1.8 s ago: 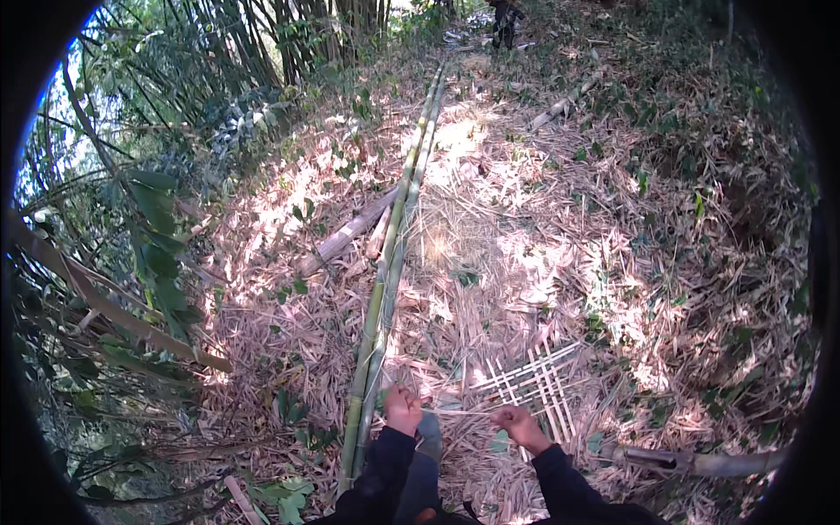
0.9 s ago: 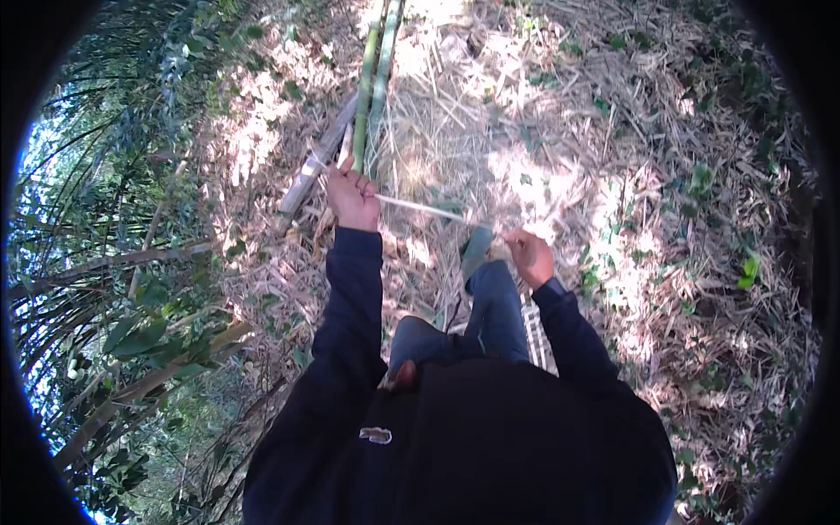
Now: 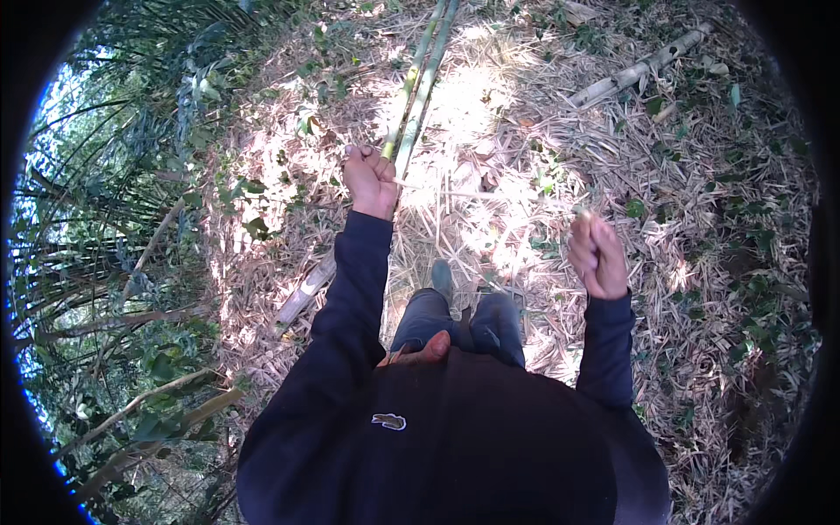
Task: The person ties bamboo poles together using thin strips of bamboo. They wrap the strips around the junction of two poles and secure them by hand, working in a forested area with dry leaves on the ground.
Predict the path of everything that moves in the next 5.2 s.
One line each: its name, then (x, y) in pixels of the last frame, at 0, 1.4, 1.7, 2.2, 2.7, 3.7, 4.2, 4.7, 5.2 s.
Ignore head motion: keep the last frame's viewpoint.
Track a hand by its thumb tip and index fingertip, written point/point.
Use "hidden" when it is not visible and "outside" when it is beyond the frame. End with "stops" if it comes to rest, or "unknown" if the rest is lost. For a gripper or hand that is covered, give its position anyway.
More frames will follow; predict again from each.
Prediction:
thin pale bamboo strip: (453, 193) outside outside outside outside outside outside outside outside
left hand: (351, 143)/(369, 151) outside outside outside outside outside outside outside outside
right hand: (587, 229)/(581, 247) outside outside outside outside outside outside outside outside

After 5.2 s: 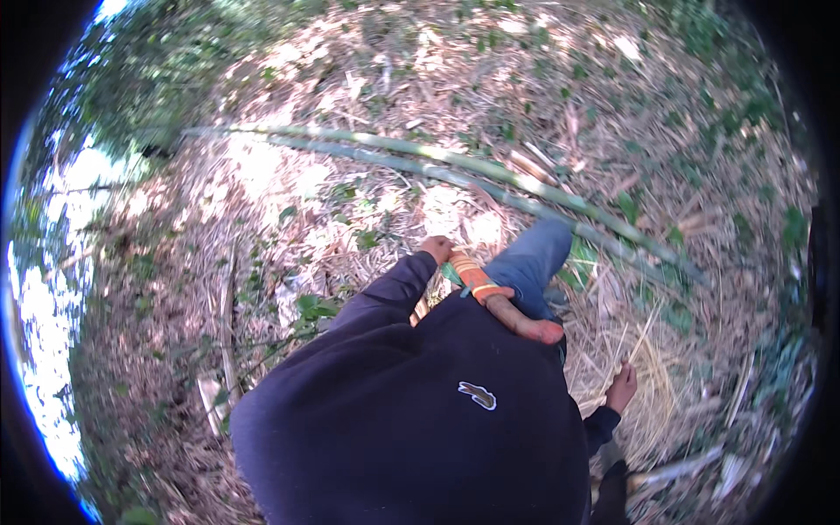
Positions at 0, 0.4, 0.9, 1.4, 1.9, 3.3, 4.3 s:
thin pale bamboo strip: (642, 337) (654, 297) (650, 283) (609, 283) (549, 254) hidden hidden
pair of long green bamboo poles: (427, 160) (427, 160) (427, 160) (427, 160) (561, 213) stops
left hand: (453, 242)/(452, 246) (465, 256)/(463, 263) (473, 208)/(475, 208) (545, 203)/(536, 203) (570, 189)/(562, 196) (563, 212)/(558, 216) (560, 212)/(556, 213)
right hand: (628, 368)/(622, 365) (651, 327)/(647, 324) (649, 310)/(648, 309) (604, 297)/(601, 295) (563, 243)/(557, 241) (553, 227)/(551, 225) (553, 227)/(554, 226)

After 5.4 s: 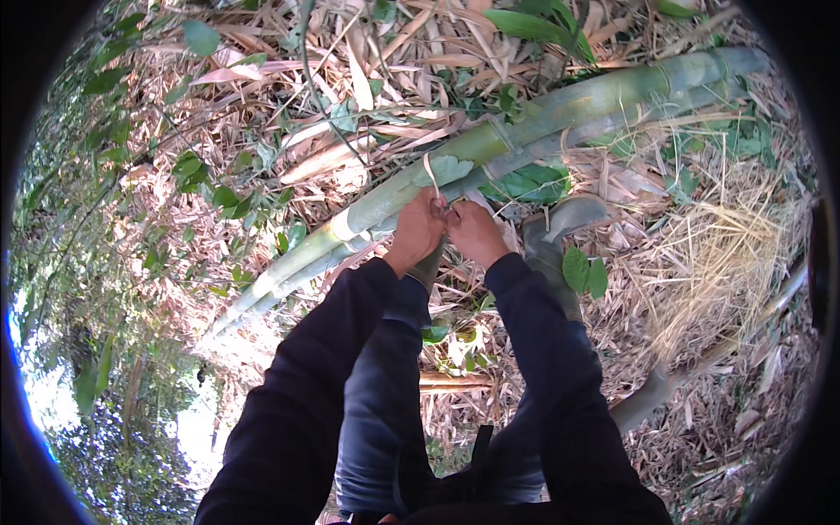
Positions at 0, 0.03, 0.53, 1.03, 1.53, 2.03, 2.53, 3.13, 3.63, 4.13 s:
thin pale bamboo strip: (433, 180) (433, 181) (445, 170) (442, 163) (438, 158) (429, 158) (423, 163) (425, 168) (429, 172) (428, 175)
pair of long green bamboo poles: (394, 205) (392, 207) (380, 207) (366, 214) stops
left hand: (438, 204)/(439, 206) (439, 202)/(440, 205) (460, 191)/(459, 196) (461, 188)/(464, 189) (451, 194)/(454, 193) (406, 189)/(408, 184) (406, 168)/(409, 175) (414, 150)/(420, 166) (412, 142)/(414, 155) (401, 172)/(405, 169)
right hand: (447, 212)/(453, 219) (448, 210)/(456, 218) (461, 174)/(469, 166) (444, 169)/(449, 163) (442, 174)/(448, 162) (438, 171)/(440, 161) (433, 171)/(437, 160) (429, 174)/(435, 193) (433, 196)/(435, 210) (436, 190)/(438, 203)

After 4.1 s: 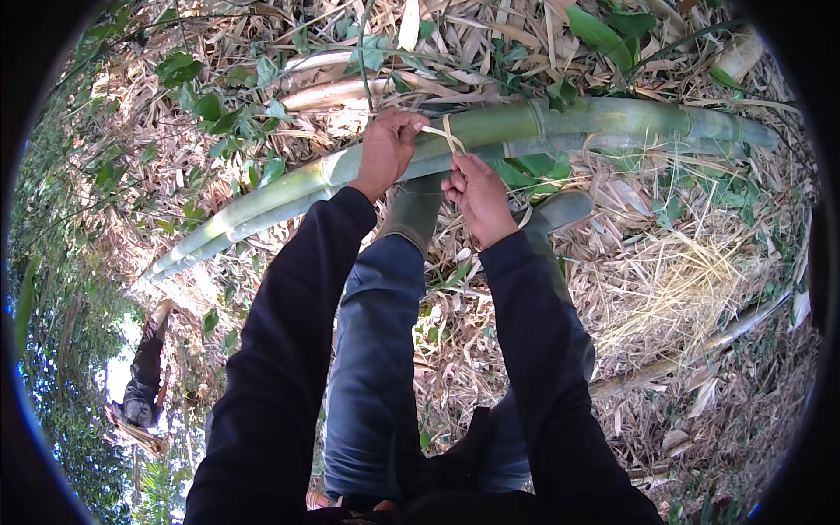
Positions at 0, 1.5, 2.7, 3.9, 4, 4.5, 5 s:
thin pale bamboo strip: (449, 136) (448, 142) (455, 136) (471, 116) (469, 117) (474, 121) (480, 126)
pair of long green bamboo poles: (367, 167) (367, 167) (340, 175) (359, 167) (360, 167) (365, 164) (371, 161)
left hand: (419, 126)/(423, 125) (435, 154)/(443, 158) (456, 150)/(444, 117) (471, 137)/(460, 113) stops
right hand: (456, 154)/(455, 167) (446, 180)/(452, 181) (455, 135)/(456, 149) (478, 101)/(483, 96) (474, 98)/(479, 96) (475, 148)/(471, 140) (501, 119)/(502, 116)

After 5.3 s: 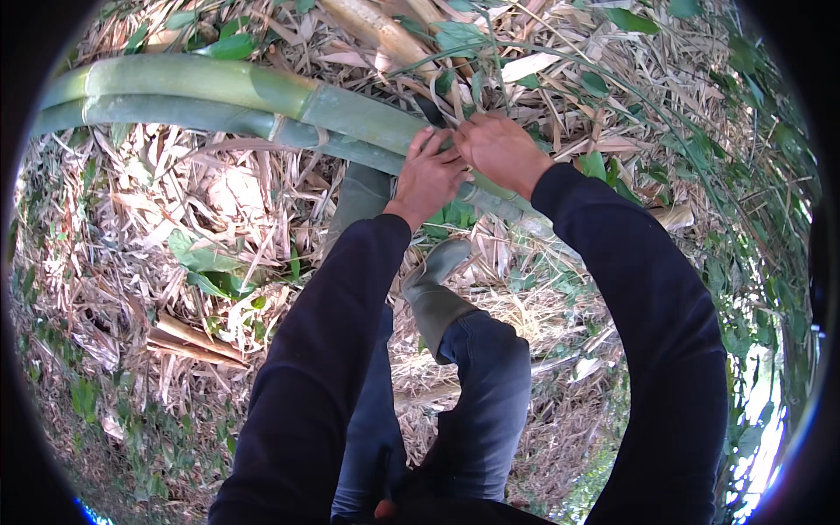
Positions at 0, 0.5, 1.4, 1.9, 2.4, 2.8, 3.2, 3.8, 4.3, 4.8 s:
thin pale bamboo strip: (476, 170) (469, 172) (486, 160) (473, 165) (449, 161) stops
pair of long green bamboo poles: (354, 127) (361, 128) (371, 135) stops
left hand: (466, 173)/(470, 153) (462, 174)/(472, 150) (471, 168)/(474, 162) (460, 169)/(471, 160) (444, 175)/(426, 178) (446, 178)/(431, 182) (452, 174)/(434, 182) (447, 152)/(439, 159) (446, 169)/(432, 177) (445, 170)/(440, 183)
right hand: (475, 151)/(472, 144) (477, 211)/(473, 202) (513, 146)/(503, 175) (468, 179)/(466, 192) (443, 207)/(443, 197) (445, 194)/(430, 203) (462, 194)/(462, 204) (465, 174)/(465, 175) (446, 199)/(447, 197) (443, 188)/(438, 190)

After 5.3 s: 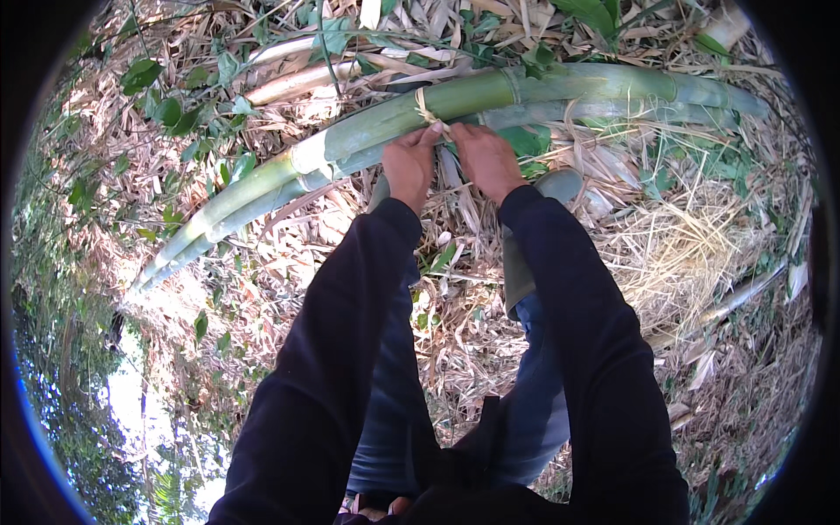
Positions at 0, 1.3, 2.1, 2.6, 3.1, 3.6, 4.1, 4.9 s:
thin pale bamboo strip: (428, 114) (422, 105) (427, 117) (428, 113) (421, 81) (421, 99) (424, 93) (424, 111)
left hand: (439, 127)/(437, 134) (440, 119)/(423, 133) (432, 133)/(432, 137) (427, 128)/(421, 119) (453, 109)/(445, 101) (447, 108)/(442, 101) (438, 114)/(436, 102) (427, 122)/(410, 127)
right hand: (462, 141)/(460, 132) (434, 137)/(442, 128) (442, 142)/(444, 131) (445, 127)/(449, 126) (453, 97)/(444, 95) (433, 99)/(456, 91) (430, 98)/(437, 94) (430, 169)/(431, 158)

